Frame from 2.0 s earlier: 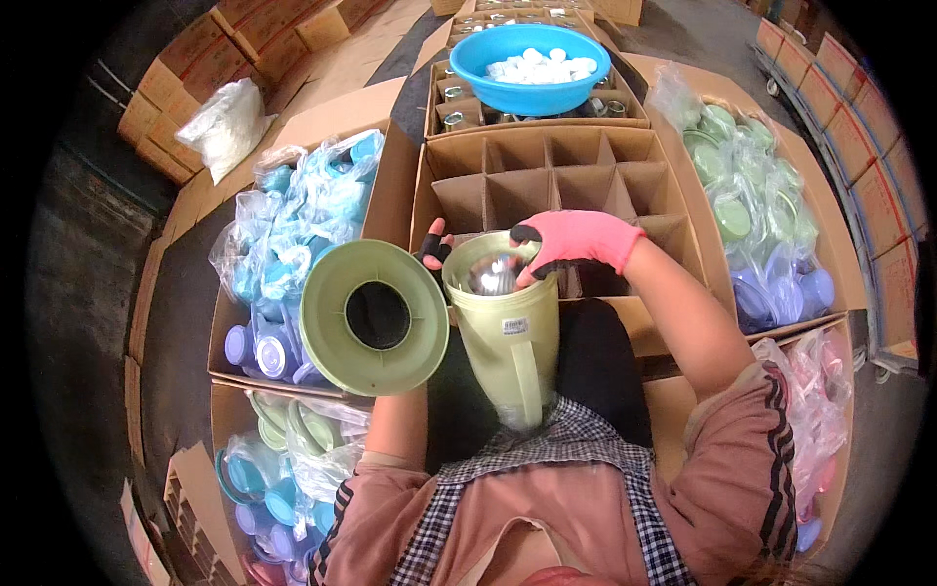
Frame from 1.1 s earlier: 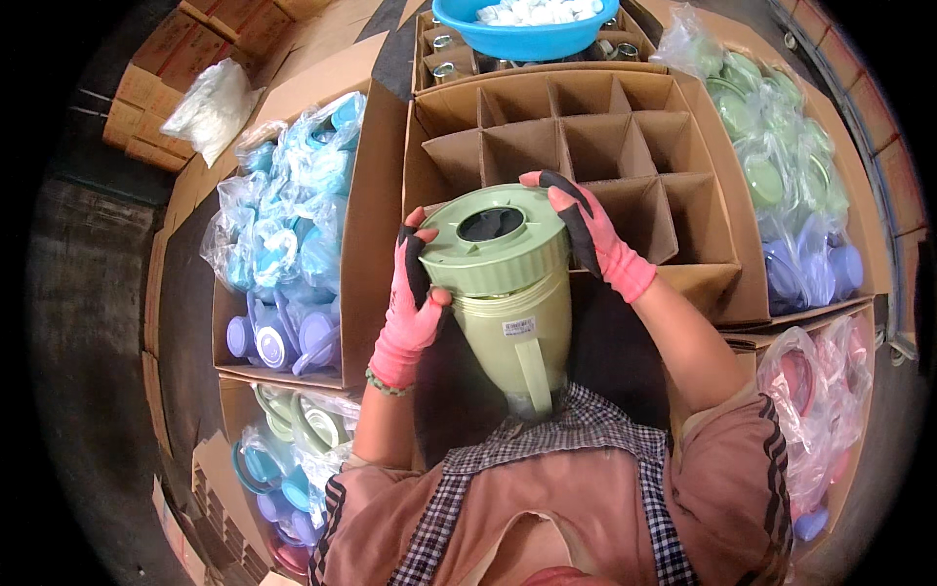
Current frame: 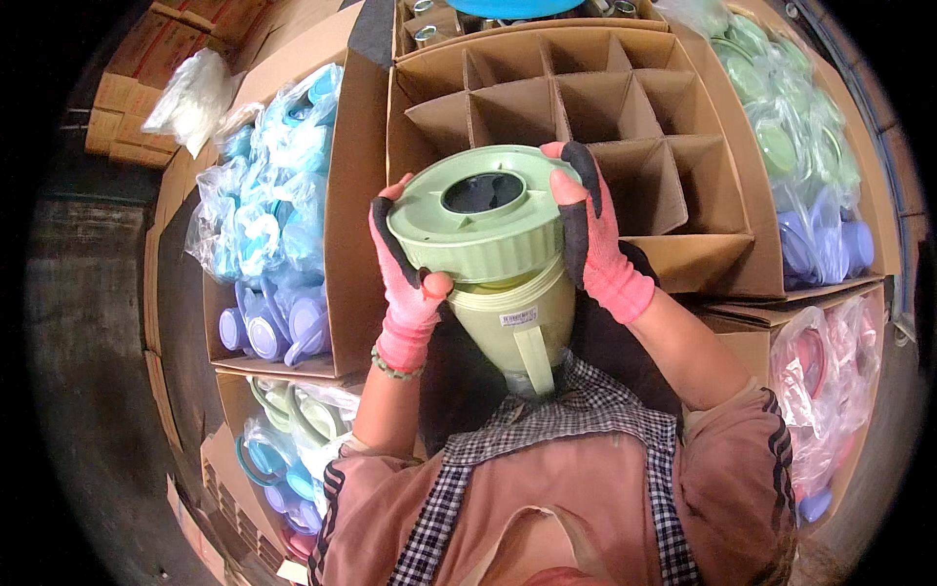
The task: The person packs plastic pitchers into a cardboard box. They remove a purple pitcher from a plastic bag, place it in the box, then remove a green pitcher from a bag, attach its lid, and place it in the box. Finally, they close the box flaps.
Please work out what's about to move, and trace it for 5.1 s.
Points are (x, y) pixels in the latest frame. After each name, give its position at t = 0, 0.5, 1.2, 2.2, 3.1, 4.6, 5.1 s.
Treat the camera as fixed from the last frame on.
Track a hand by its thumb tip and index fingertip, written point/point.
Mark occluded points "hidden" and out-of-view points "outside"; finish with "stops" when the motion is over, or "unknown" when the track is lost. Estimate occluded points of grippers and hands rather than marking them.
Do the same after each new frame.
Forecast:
green plastic pitcher with handle: (515, 315) (511, 297) (511, 306) (507, 296) (515, 311) (516, 309) (516, 301)
round green lid with center hole: (482, 208) (479, 190) (481, 200) (471, 173) (487, 210) (483, 201) (470, 197)
left hand: (446, 291)/(398, 184) (464, 315)/(382, 168) (450, 289)/(406, 207) (378, 171)/(404, 165) (438, 259)/(400, 195) (470, 292)/(455, 225) (503, 277)/(483, 214)
right hand: (558, 171)/(545, 153) (557, 152)/(537, 131) (559, 260)/(540, 192) (543, 77)/(513, 114) (551, 155)/(524, 145) (561, 252)/(538, 183) (560, 222)/(526, 159)

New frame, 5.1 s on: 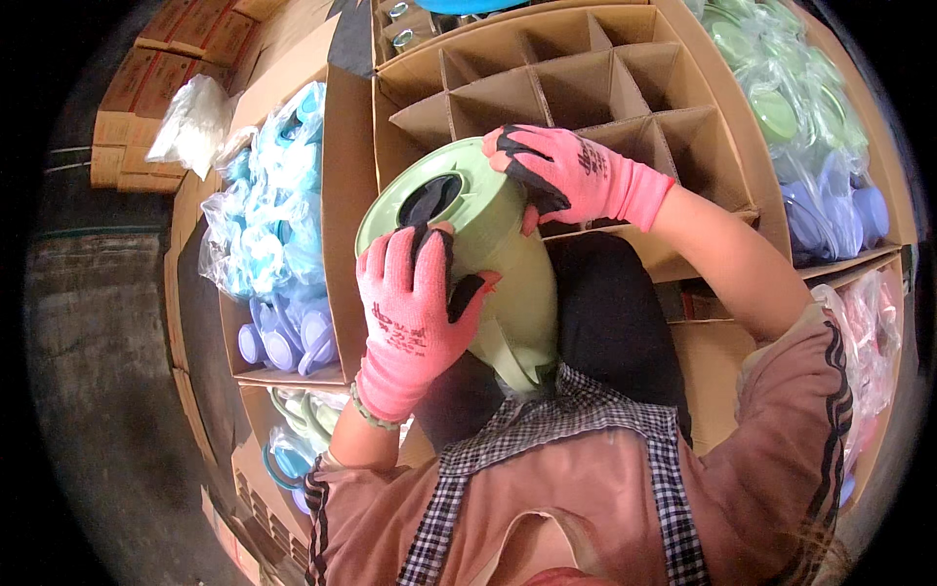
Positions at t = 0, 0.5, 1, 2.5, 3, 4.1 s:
green plastic pitcher with handle: (505, 300) (504, 300) (484, 291) (503, 295) (483, 312) (526, 291)
round green lid with center hole: (436, 207) (435, 209) (435, 206) (486, 205) (476, 227) (514, 193)
left hand: (478, 281)/(443, 224) (473, 279)/(452, 225) (366, 164)/(395, 179) (415, 217)/(456, 201) (406, 247)/(438, 215) (451, 266)/(449, 233)
right hand: (539, 218)/(489, 160) (521, 245)/(479, 180) (480, 116)/(502, 158) (480, 219)/(474, 202) (462, 234)/(469, 211) (543, 343)/(549, 354)

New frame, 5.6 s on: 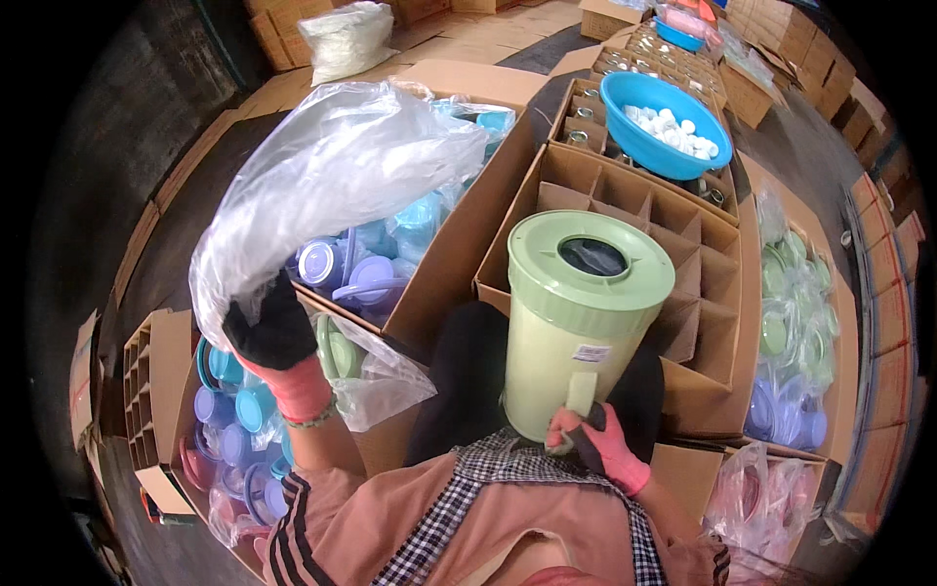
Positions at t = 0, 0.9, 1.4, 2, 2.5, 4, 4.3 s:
green plastic pitcher with handle: (568, 347) (577, 369) (577, 369) (577, 369) (577, 369) (654, 340) (652, 348)
round green lid with center hole: (591, 264) (589, 270) (589, 270) (589, 270) (589, 270) (722, 228) (691, 268)
clear plastic bag: (329, 183) (569, 251) (571, 238) (665, 259) (623, 95) (688, 258) (680, 299)
left hand: (233, 304)/(230, 269) (347, 277)/(370, 251) (451, 252)/(411, 212) (546, 246)/(527, 158) (457, 85)/(445, 51) (536, 385)/(549, 342) (583, 390)/(598, 384)
right hand: (564, 414)/(556, 432) (683, 335)/(662, 307) (562, 437)/(638, 296) (664, 390)/(667, 305) (685, 222)/(687, 190) (713, 395)/(714, 379) (702, 419)/(715, 401)

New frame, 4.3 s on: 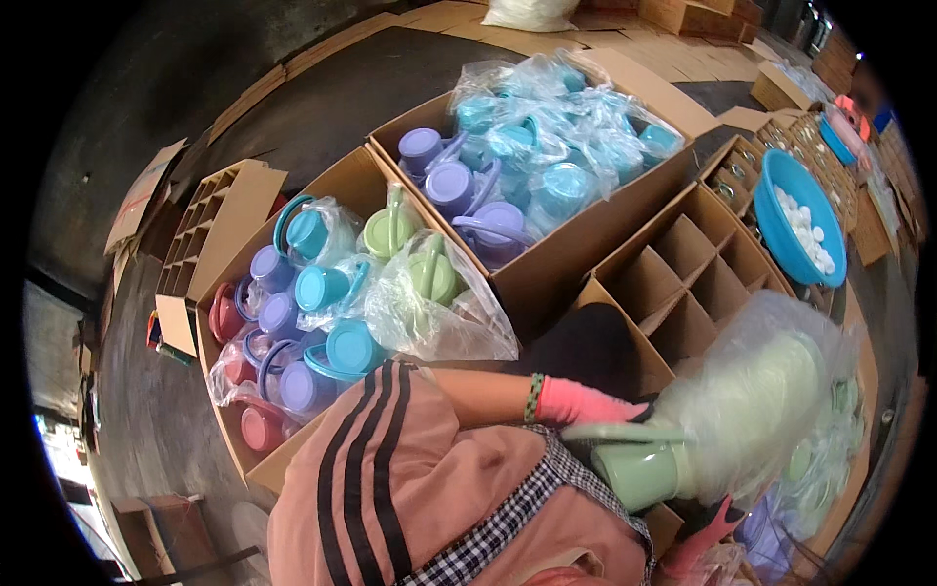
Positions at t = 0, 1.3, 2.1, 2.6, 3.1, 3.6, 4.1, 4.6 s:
green plastic pitcher with handle: (717, 418) (712, 382) (714, 361) (708, 335) (638, 303) (641, 305) (631, 299) (621, 291)
round green lid with center hole: (783, 366) (784, 308) (793, 320) (782, 309) (740, 309) (738, 346) (714, 378) (715, 356)
clear plastic bag: (754, 388) (745, 361) (729, 356) (718, 335) (652, 318) (647, 319) (639, 306) (631, 304)
left hand: (650, 423)/(658, 424) (578, 459)/(610, 424) (601, 457)/(618, 417) (611, 388)/(636, 335) (529, 368)/(554, 322) (530, 457)/(557, 426) (609, 374)/(618, 354) (592, 335)/(608, 332)
right hand: (715, 504)/(732, 494) (677, 449)/(695, 433) (575, 472)/(575, 453) (664, 413)/(715, 389) (628, 383)/(649, 357) (610, 369)/(629, 350) (634, 362)/(625, 356) (649, 414)/(660, 390)

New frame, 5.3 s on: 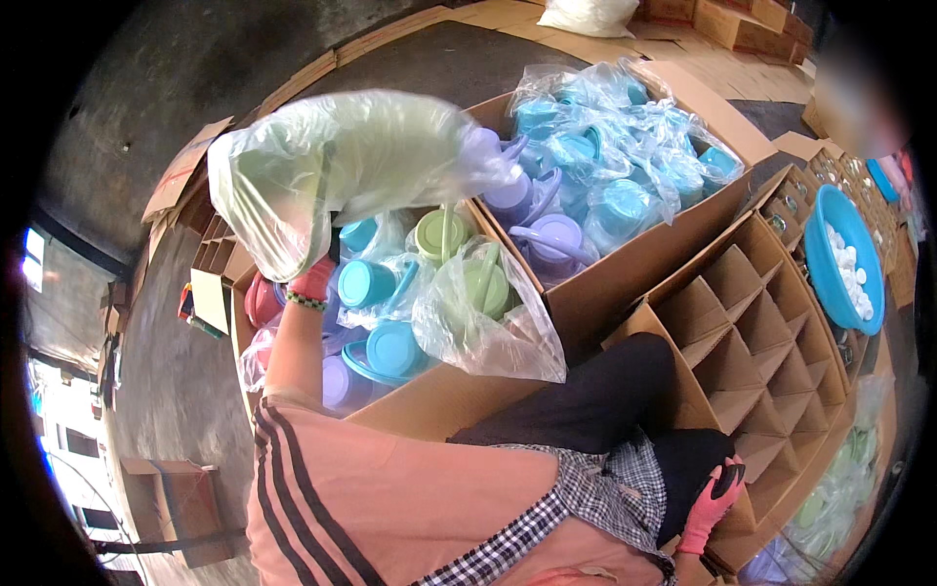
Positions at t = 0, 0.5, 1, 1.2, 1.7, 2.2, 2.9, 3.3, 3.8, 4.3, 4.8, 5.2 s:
green plastic pitcher with handle: (334, 164) (381, 190) (412, 186) (428, 182) (409, 187) stops
clear plastic bag: (344, 164) (381, 194) (406, 188) (426, 181) (403, 190) stops
cardboard box with empty dividers: (739, 366) (739, 366) (739, 366) (739, 366) (731, 363) (727, 369) (735, 370) (768, 355) (833, 315) (663, 65) (497, 5) (592, 62)
left hand: (316, 214)/(314, 203) (359, 219)/(357, 216) (382, 208)/(356, 206) (441, 203)/(431, 171) (456, 232)/(459, 191) (639, 448)/(646, 448) (635, 402)/(637, 403) (641, 394)/(646, 394) (694, 368)/(707, 357) (376, 48)/(391, 36) unknown
right hand: (722, 470)/(730, 461) (713, 463)/(724, 456) (711, 474)/(724, 468) (711, 467)/(726, 461) (710, 448)/(739, 438) (672, 435)/(683, 439) (698, 443)/(712, 443) (705, 490)/(731, 488) unknown

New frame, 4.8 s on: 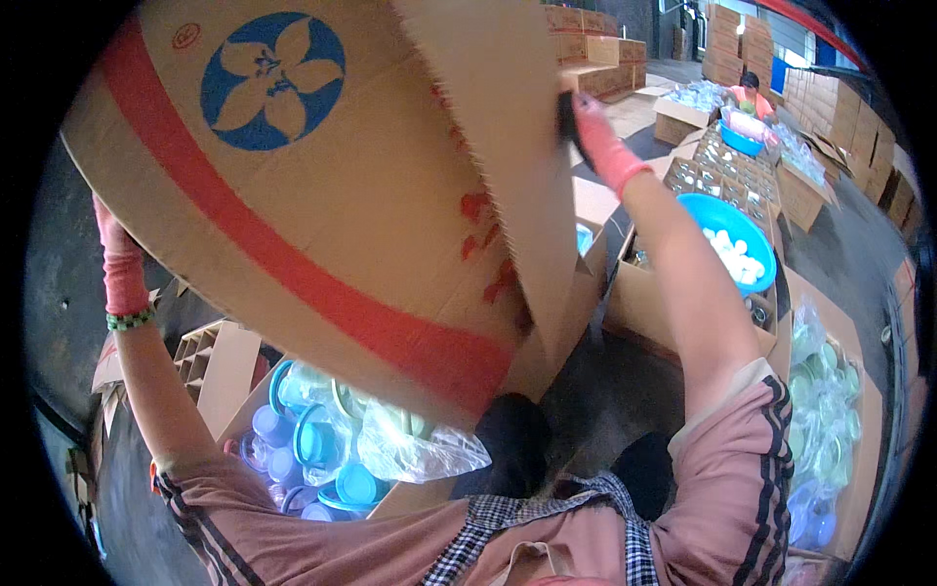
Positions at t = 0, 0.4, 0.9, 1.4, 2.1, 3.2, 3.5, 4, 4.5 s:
cardboard box with empty dividers: (351, 190) (428, 218) (381, 192) (416, 193) (410, 192) (387, 228) (369, 231) (408, 233) (420, 253)
left hand: (138, 183)/(118, 157) (294, 86)/(251, 41) (294, 79)/(244, 62) (346, 62)/(337, 27) (329, 114)/(315, 89) (287, 391)/(292, 374) (243, 331)/(248, 308) (341, 287)/(331, 280) (457, 416)/(434, 392)
right hand: (566, 90)/(557, 105) (602, 143)/(600, 138) (435, 223)/(463, 136) (388, 23)/(418, 22) (364, 62)/(395, 18) (356, 87)/(395, 17) outside (462, 26)/outside (521, 29)/outside

